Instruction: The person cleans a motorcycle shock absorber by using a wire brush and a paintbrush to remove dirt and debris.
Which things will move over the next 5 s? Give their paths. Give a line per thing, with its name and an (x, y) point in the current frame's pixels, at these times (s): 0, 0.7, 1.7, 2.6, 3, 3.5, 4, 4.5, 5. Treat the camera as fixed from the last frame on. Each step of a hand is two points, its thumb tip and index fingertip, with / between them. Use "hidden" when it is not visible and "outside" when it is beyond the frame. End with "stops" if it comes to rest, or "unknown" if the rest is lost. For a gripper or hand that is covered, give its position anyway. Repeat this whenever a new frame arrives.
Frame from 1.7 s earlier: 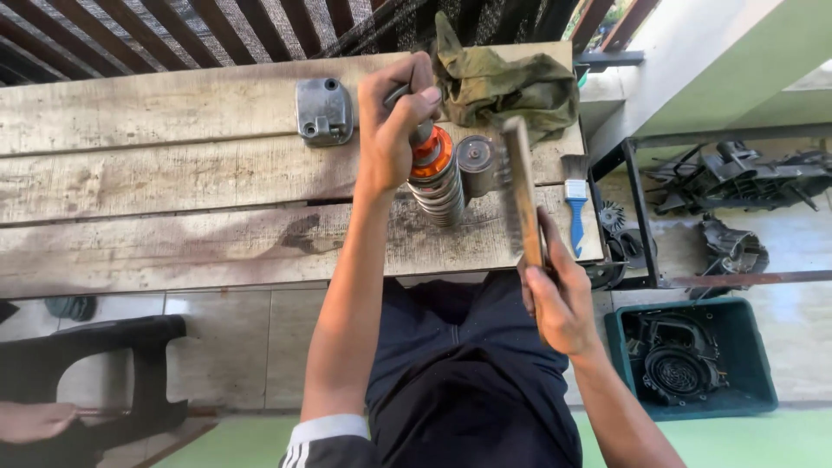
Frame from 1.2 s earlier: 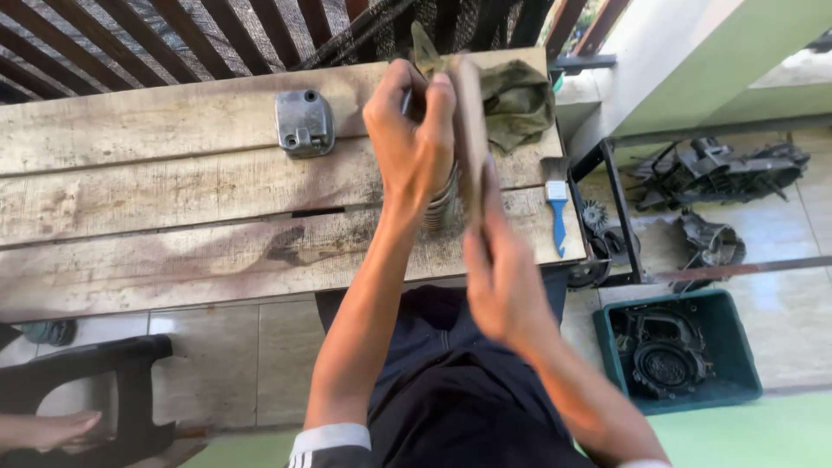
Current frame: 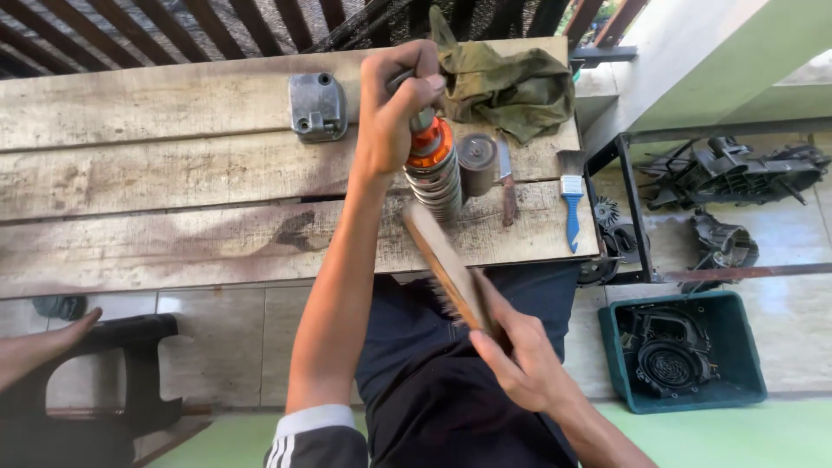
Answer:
shock absorber with orange collar and side reservoir: (432, 159) (476, 166) (478, 164) (441, 157) (455, 175) (451, 170) (454, 170) (451, 166) (470, 174)
wooden wire brush: (449, 273) (502, 204) (505, 195) (552, 212) (482, 214) (518, 197) (489, 185) (520, 166) (507, 115)
left hand: (433, 77)/(416, 98) (509, 131)/(481, 118) (517, 131)/(493, 123) (413, 48)/(441, 74) (462, 77)/(451, 113) (441, 82)/(437, 119) (457, 68)/(445, 105) (450, 54)/(445, 88) (494, 68)/(484, 97)
right hand: (476, 333)/(480, 271) (566, 228)/(539, 178) (569, 212)/(540, 163) (547, 264)/(569, 219) (468, 293)/(501, 235) (501, 289)/(533, 224) (485, 275)/(510, 208) (520, 258)/(534, 189) (528, 190)/(533, 131)

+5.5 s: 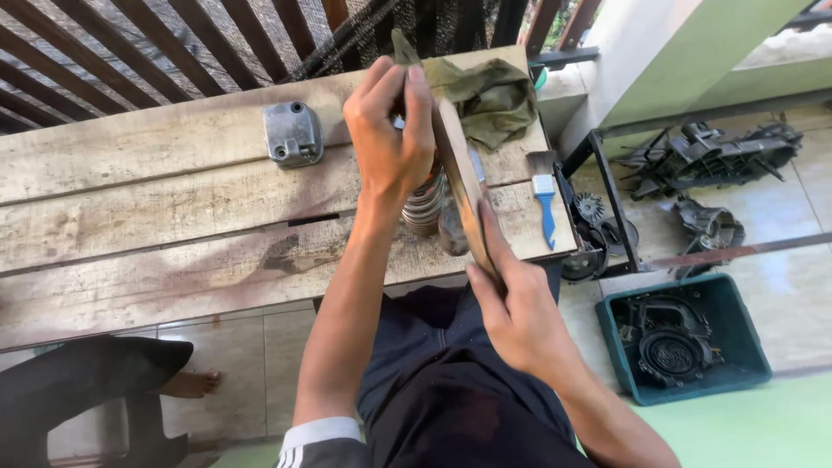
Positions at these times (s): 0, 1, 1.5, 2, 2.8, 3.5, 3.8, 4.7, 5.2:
shock absorber with orange collar and side reservoir: (424, 192) (412, 180) (419, 185) (414, 173) (400, 184) (422, 187) (427, 188) (436, 209) (432, 194)
wooden wire brush: (464, 189) (446, 148) (469, 150) (462, 274) (460, 96) (483, 121) (475, 202) (448, 96) (482, 190)
left hand: (417, 68)/(416, 96) (398, 72)/(400, 107) (428, 71)/(428, 87) (409, 72)/(411, 101) (384, 102)/(392, 131) (431, 84)/(428, 103) (434, 75)/(430, 101) (475, 100)/(471, 115) (451, 75)/(447, 99)
right hand: (472, 264)/(488, 195) (463, 229)/(470, 158) (474, 228)/(488, 159) (489, 343)/(488, 278) (476, 175)/(479, 119) (504, 186)/(502, 134) (496, 283)/(503, 220) (480, 159)/(475, 117) (497, 269)/(507, 210)

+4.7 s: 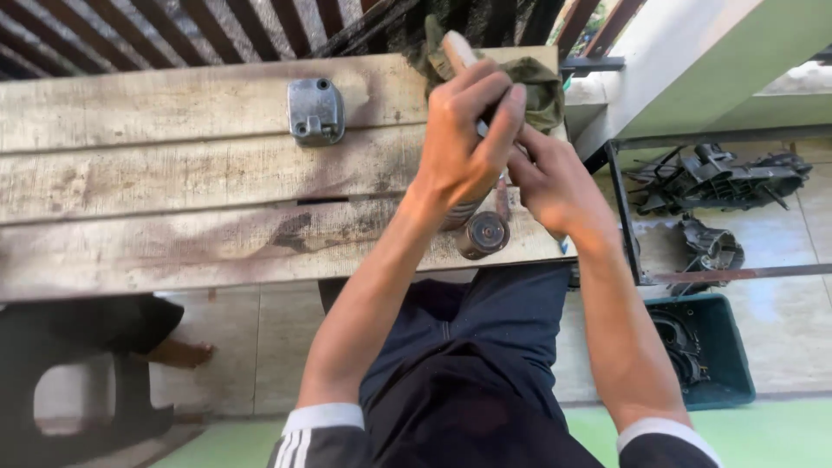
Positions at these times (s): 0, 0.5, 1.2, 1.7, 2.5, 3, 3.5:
shock absorber with orange collar and side reservoir: (464, 202) (461, 187) (460, 188) (454, 187) (451, 176) (454, 178) (461, 187)
wooden wire brush: (484, 88) (511, 187) (504, 165) (486, 103) (503, 192) (498, 181) (510, 168)
left hand: (518, 94)/(510, 110) (496, 66)/(487, 91) (486, 74)/(481, 90) (469, 70)/(466, 88) (456, 60)/(455, 92) (468, 63)/(463, 95) (478, 69)/(473, 101)
right hand: (509, 156)/(507, 113) (518, 268)/(534, 210) (512, 242)/(525, 183) (503, 180)/(510, 124) (519, 274)/(530, 214) (506, 250)/(520, 196) (518, 248)/(531, 188)

